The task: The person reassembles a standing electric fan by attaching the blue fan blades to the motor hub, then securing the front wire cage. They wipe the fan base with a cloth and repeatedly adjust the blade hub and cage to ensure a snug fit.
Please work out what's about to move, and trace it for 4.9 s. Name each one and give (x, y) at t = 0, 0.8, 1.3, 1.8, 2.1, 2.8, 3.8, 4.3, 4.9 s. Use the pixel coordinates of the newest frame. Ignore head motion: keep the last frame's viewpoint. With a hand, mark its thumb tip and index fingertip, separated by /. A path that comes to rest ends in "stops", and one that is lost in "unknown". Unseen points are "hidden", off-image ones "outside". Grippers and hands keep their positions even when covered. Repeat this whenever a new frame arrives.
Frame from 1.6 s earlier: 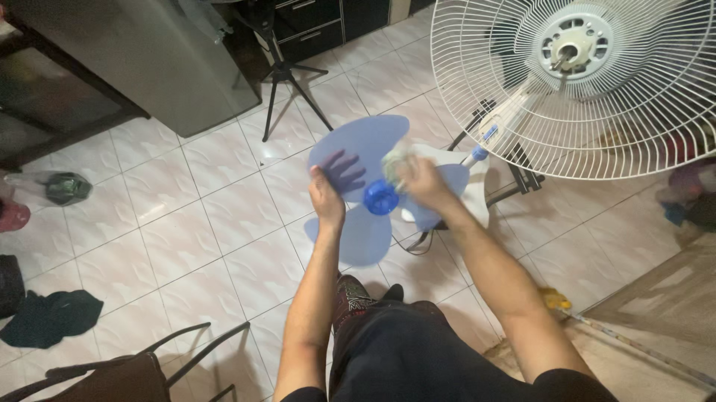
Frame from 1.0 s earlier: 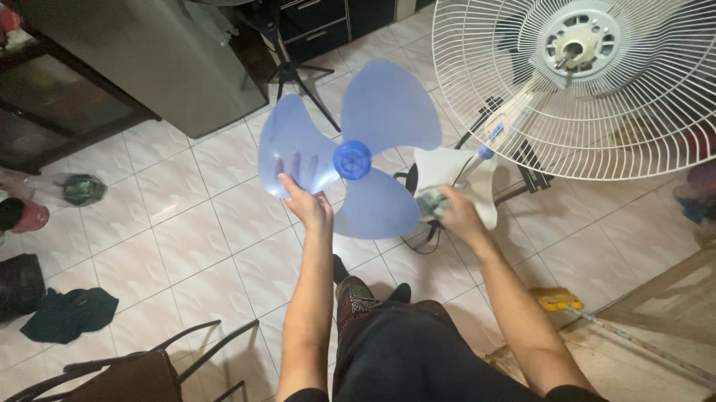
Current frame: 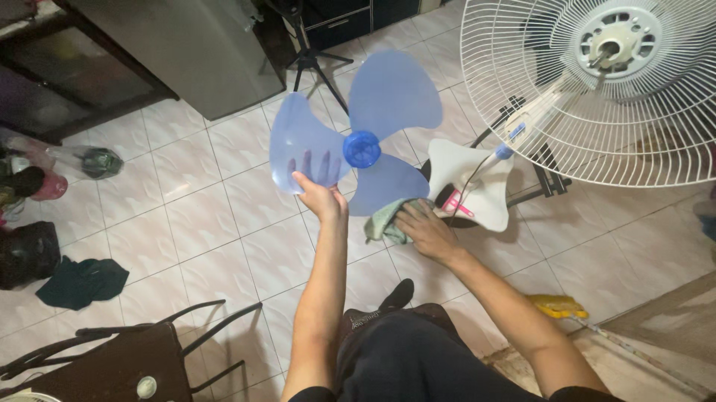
blue three-blade fan propeller: (361, 150) (370, 211) (402, 200) (425, 192) (429, 205) (415, 244) (471, 137) (460, 108) (520, 82)
pale green cloth: (388, 222) (478, 243) (489, 208) (485, 196) (483, 189) stops
white standing fan with rear wire cage: (613, 47) (613, 47) (613, 47) (613, 47) (613, 47) (613, 47) (613, 47) (613, 47) (600, 32)
left hand: (294, 173)/(293, 158) (306, 219)/(312, 203) (338, 198)/(346, 184) (346, 188)/(360, 169) (336, 202)/(332, 186) (258, 277)/(317, 229) (458, 161)/(472, 123) (458, 125)/(468, 73) (511, 110)/(515, 63)
right hand: (417, 232)/(395, 216) (496, 230)/(496, 222) (512, 201)/(510, 204) (478, 250)/(464, 228) (453, 271)/(453, 251) (472, 300)/(463, 277) (519, 247)/(528, 199) outside outside

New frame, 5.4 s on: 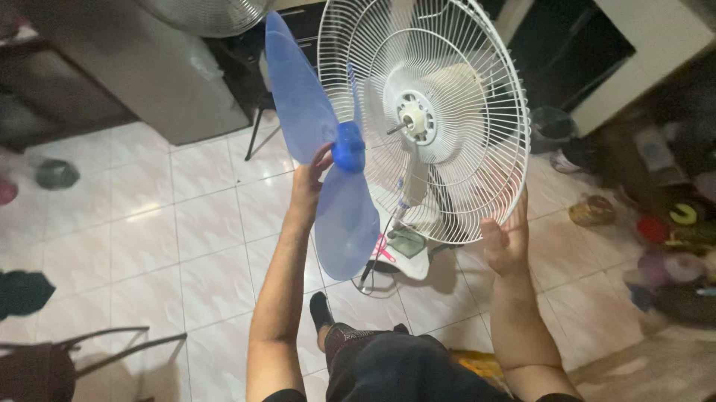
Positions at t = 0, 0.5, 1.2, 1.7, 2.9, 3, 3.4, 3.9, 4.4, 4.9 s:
blue three-blade fan propeller: (348, 148) (324, 180) (300, 169) (319, 156) (374, 125) (371, 123) (364, 125) (369, 125) (370, 132) (366, 144)
left hand: (348, 180)/(333, 141) (338, 200)/(321, 175) (304, 197)/(293, 160) (324, 184)/(313, 148) (368, 143)/(353, 110) (367, 141)/(352, 109) (370, 137)/(348, 107) (376, 139)/(350, 105) (381, 146)/(354, 110) (336, 143)/(321, 112)
right hand: (485, 218)/(507, 168) (361, 289)/(366, 243) (329, 245)/(316, 225) (434, 287)/(470, 274) (491, 196)/(498, 143) (487, 197)/(496, 144) (450, 205)/(480, 143) (443, 212)/(471, 146) (446, 216)/(470, 145) (476, 224)/(528, 206)

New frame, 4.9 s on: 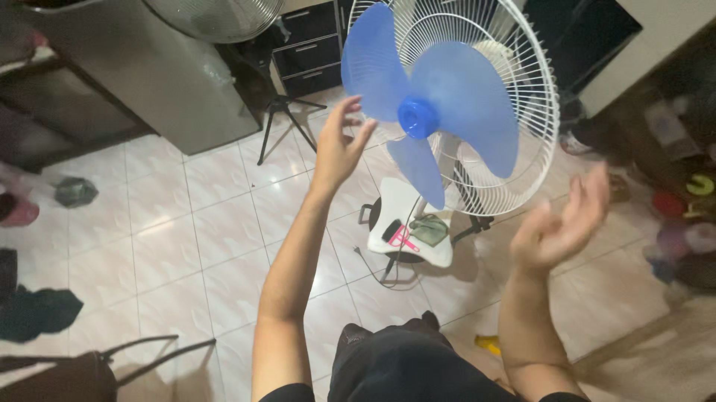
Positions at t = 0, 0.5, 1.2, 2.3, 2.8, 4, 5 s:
blue three-blade fan propeller: (417, 116) (417, 116) (417, 116) (423, 142) (396, 108) (410, 140) (416, 127)
white standing fan with rear wire cage: (453, 89) (453, 89) (453, 89) (421, 101) (431, 101) (431, 119) (441, 120)
left hand: (376, 126)/(360, 98) (342, 94)/(329, 57) (327, 71)/(321, 39) (323, 107)/(344, 90) (389, 52)/(406, 40) (449, 68)/(478, 51) (451, 65)/(479, 52)
right hand: (524, 190)/(581, 164) (442, 197)/(484, 174) (416, 202)/(437, 183) (425, 160)/(467, 177) (395, 147)/(443, 134) (406, 179)/(425, 182) (413, 171)/(454, 162)

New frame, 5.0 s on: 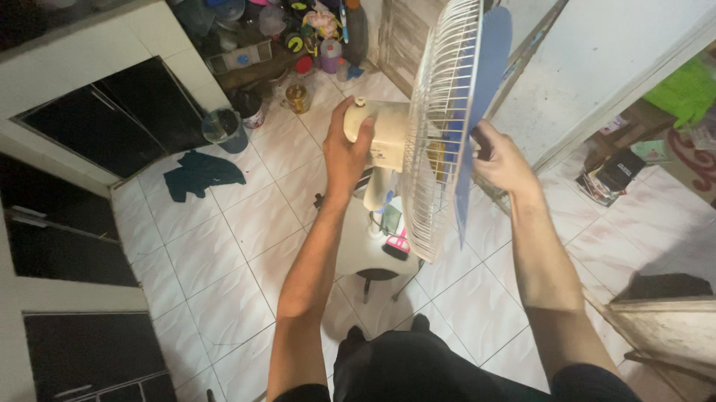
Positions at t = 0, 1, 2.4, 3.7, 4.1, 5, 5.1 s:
blue three-blade fan propeller: (462, 136) (523, 168) (570, 213) (462, 140) (460, 135) (449, 126) (449, 125)
white standing fan with rear wire cage: (414, 134) (400, 140) (404, 125) stops
left hand: (370, 121)/(351, 99) (344, 119)/(341, 96) (542, 226)/(559, 212) (349, 111)/(328, 89) (353, 106)/(346, 90) stops
right hand: (465, 156)/(461, 116) (532, 172)/(504, 153) (556, 222)/(533, 204) (468, 155)/(457, 117) (465, 159)/(461, 119) (445, 159)/(444, 113) (445, 156)/(444, 114)

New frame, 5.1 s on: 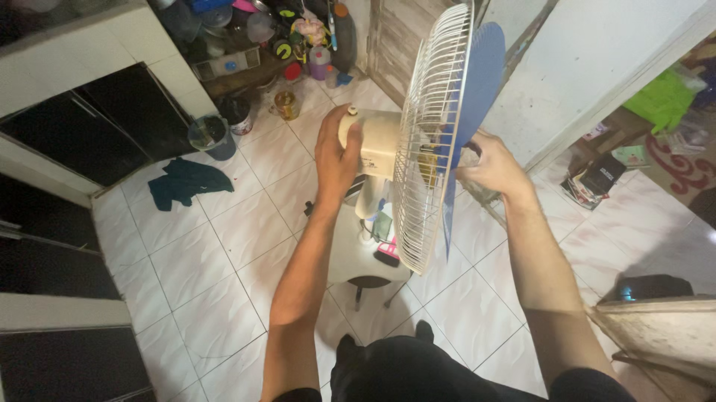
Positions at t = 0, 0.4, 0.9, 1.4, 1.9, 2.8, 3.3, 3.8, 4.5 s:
blue three-blade fan propeller: (453, 143) (447, 142) (446, 149) (441, 145) (440, 143) (560, 214) (564, 231) (521, 190) (465, 159)
white standing fan with rear wire cage: (406, 145) (408, 144) (401, 147) (401, 146) (399, 144) (367, 139) (367, 139) (367, 139) (398, 147)
left hand: (356, 125)/(347, 106) (357, 128)/(348, 108) (353, 130)/(343, 104) (375, 133)/(362, 117) (350, 127)/(348, 105) (503, 328)/(512, 319) (546, 239)/(545, 227) (508, 275)/(507, 271) (423, 264)/(385, 187)
right hand: (447, 172)/(446, 130) (434, 167)/(433, 129) (430, 176)/(442, 108) (432, 166)/(434, 123) (435, 171)/(426, 131) (571, 236)/(556, 182) (566, 253)/(551, 201) (510, 218)/(529, 163) (469, 185)/(456, 143)

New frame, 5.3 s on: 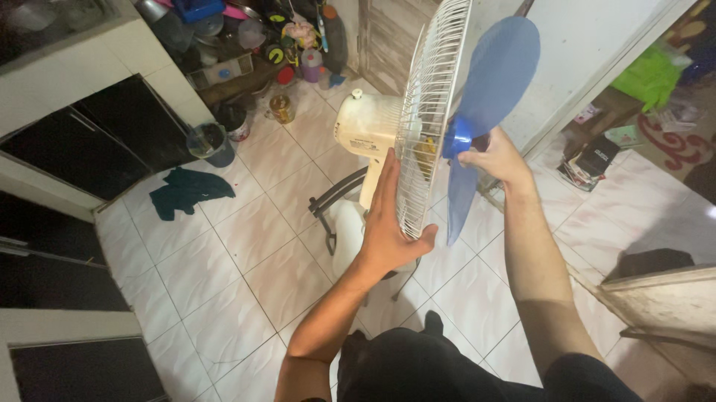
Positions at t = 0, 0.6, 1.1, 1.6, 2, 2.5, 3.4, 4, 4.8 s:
blue three-blade fan propeller: (459, 137) (446, 131) (448, 133) (442, 146) (426, 166) (421, 180) (385, 151) (382, 147) (383, 138)
white standing fan with rear wire cage: (408, 130) (413, 128) (416, 134) (404, 139) (394, 130) (383, 154) (361, 137) (380, 133) (384, 121)
left hand: (431, 230)/(393, 160) (435, 235)/(409, 165) (393, 200)/(372, 156) (352, 138)/(339, 114) (339, 114)/(343, 92) (312, 173)/(315, 152) (292, 257)/(303, 222) (282, 237)/(300, 204) (291, 237)/(299, 203)
right hand: (457, 155)/(464, 117) (435, 151)/(441, 108) (440, 162)/(440, 143) (438, 169)/(449, 143) (429, 193)/(425, 162) (431, 214)/(437, 199) (481, 114)/(458, 111) (401, 185)/(405, 166) (405, 160)/(410, 156)

